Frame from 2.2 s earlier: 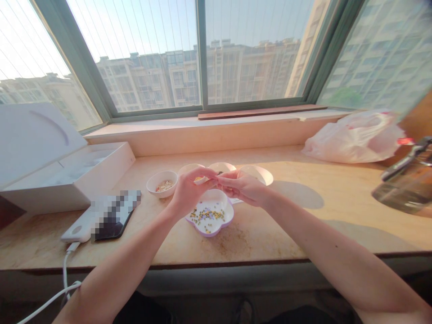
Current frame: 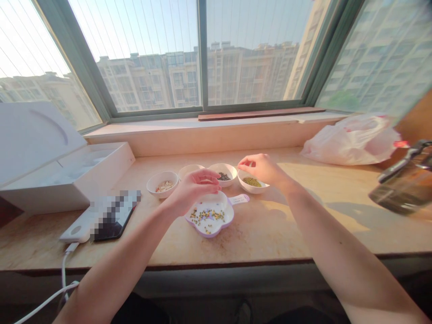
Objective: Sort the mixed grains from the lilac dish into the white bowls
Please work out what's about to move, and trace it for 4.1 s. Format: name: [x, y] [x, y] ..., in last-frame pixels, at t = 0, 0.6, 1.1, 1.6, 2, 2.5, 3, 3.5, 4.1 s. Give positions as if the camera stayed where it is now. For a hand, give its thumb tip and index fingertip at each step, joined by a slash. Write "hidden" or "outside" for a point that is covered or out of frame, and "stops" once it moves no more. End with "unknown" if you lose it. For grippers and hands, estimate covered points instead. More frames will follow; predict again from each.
small green mung bean: [218, 187] [216, 183] [226, 173] [246, 173] hidden hidden hidden hidden hidden
small green mung bean: hidden hidden hidden hidden hidden [218, 201] [218, 180] [216, 181] [228, 170]
left hand: [220, 190]/[221, 181] [219, 184]/[214, 174] [212, 199]/[220, 202] [211, 214]/[211, 223] [208, 212]/[208, 221] [210, 204]/[217, 209] [219, 185]/[217, 175] [211, 187]/[215, 188] [203, 202]/[205, 209]
right hand: [238, 167]/[239, 171] [214, 187]/[213, 186] [225, 174]/[225, 176] [248, 175]/[247, 178] [244, 175]/[242, 177] [238, 171]/[238, 174] [217, 186]/[215, 184] [216, 181]/[217, 184] [228, 165]/[229, 173]

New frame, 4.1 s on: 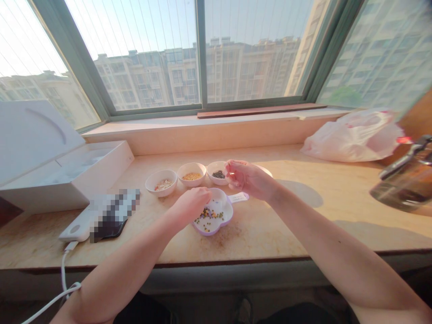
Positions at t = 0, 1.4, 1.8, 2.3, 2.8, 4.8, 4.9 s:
small green mung bean: hidden [214, 178] [213, 180] [222, 173] [228, 165] hidden hidden
left hand: [202, 200]/[204, 207] [215, 179]/[207, 172] [215, 181]/[210, 175] [201, 200]/[208, 206] [204, 201]/[209, 207] unknown
right hand: [227, 163]/[228, 171] [213, 183]/[213, 179] [212, 182]/[215, 183] [223, 170]/[222, 179] [225, 167]/[226, 172] stops

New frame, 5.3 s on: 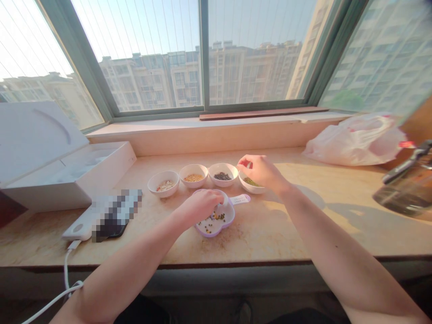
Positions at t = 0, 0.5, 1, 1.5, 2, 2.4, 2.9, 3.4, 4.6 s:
small green mung bean: hidden [226, 194] [218, 186] [219, 182] [225, 174] [222, 173] [224, 174] hidden hidden
left hand: [212, 204]/[217, 212] [216, 200]/[227, 199] [221, 188]/[212, 174] [216, 185]/[218, 185] [219, 216]/[215, 213] [219, 215]/[215, 216] [223, 214]/[212, 214] [217, 194]/[223, 197] [214, 213]/[215, 218]
right hand: [239, 167]/[240, 169] [250, 168]/[249, 170] [218, 192]/[218, 188] [218, 184]/[220, 189] [225, 175]/[224, 180] [222, 175]/[223, 178] [224, 175]/[225, 177] [253, 177]/[251, 178] [224, 175]/[227, 176]

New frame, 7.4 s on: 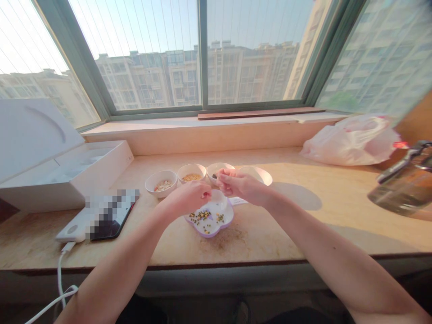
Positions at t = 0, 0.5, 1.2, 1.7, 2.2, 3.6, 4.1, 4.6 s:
left hand: [207, 197]/[207, 205] [211, 213]/[207, 220] [218, 197]/[215, 197] [219, 178]/[211, 177] [215, 188]/[218, 187] [218, 182]/[213, 173] [210, 179]/[210, 180] [199, 189]/[202, 195]
right hand: [217, 176]/[222, 183] [226, 167]/[229, 172] [245, 169]/[244, 171] [214, 184]/[212, 178] [222, 172]/[221, 173] [217, 182]/[216, 181] [225, 169]/[225, 173] [252, 176]/[250, 178]

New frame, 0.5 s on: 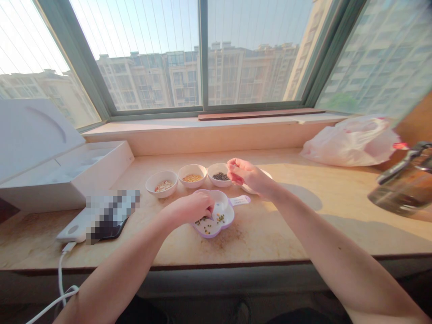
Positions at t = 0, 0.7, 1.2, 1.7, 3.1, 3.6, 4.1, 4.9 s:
left hand: [211, 214]/[208, 221] [219, 197]/[216, 198] [220, 179]/[212, 177] [215, 188]/[219, 188] [219, 183]/[214, 173] [211, 179]/[211, 181] [200, 189]/[202, 196] [195, 194]/[198, 200]
right hand: [227, 168]/[230, 173] [245, 170]/[244, 172] [214, 184]/[213, 178] [223, 172]/[221, 173] [217, 183]/[217, 181] [226, 169]/[226, 173] [252, 177]/[251, 179] [221, 212]/[219, 221]

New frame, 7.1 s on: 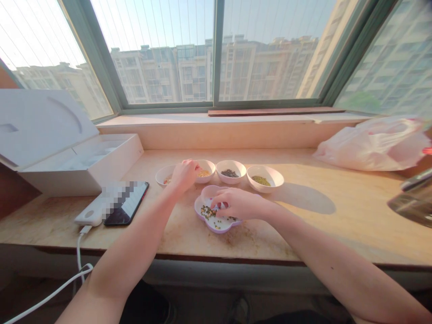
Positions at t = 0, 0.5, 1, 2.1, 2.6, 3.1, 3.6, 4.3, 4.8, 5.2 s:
left hand: [198, 169]/[197, 176] [200, 169]/[200, 174] [207, 172]/[206, 181] [210, 209]/[206, 214] [218, 208]/[217, 213] [215, 194]/[214, 201] [219, 207]/[218, 212] [207, 191]/[210, 193] [204, 191]/[206, 194] [200, 186]/[202, 191]
right hand: [219, 214]/[213, 215] [219, 214]/[219, 219] [220, 215]/[226, 220] [233, 214]/[241, 218] [229, 221]/[229, 221] [229, 219]/[234, 220] [254, 171]/[255, 177] [250, 174]/[249, 177] [247, 175]/[247, 179] [245, 174]/[244, 179]

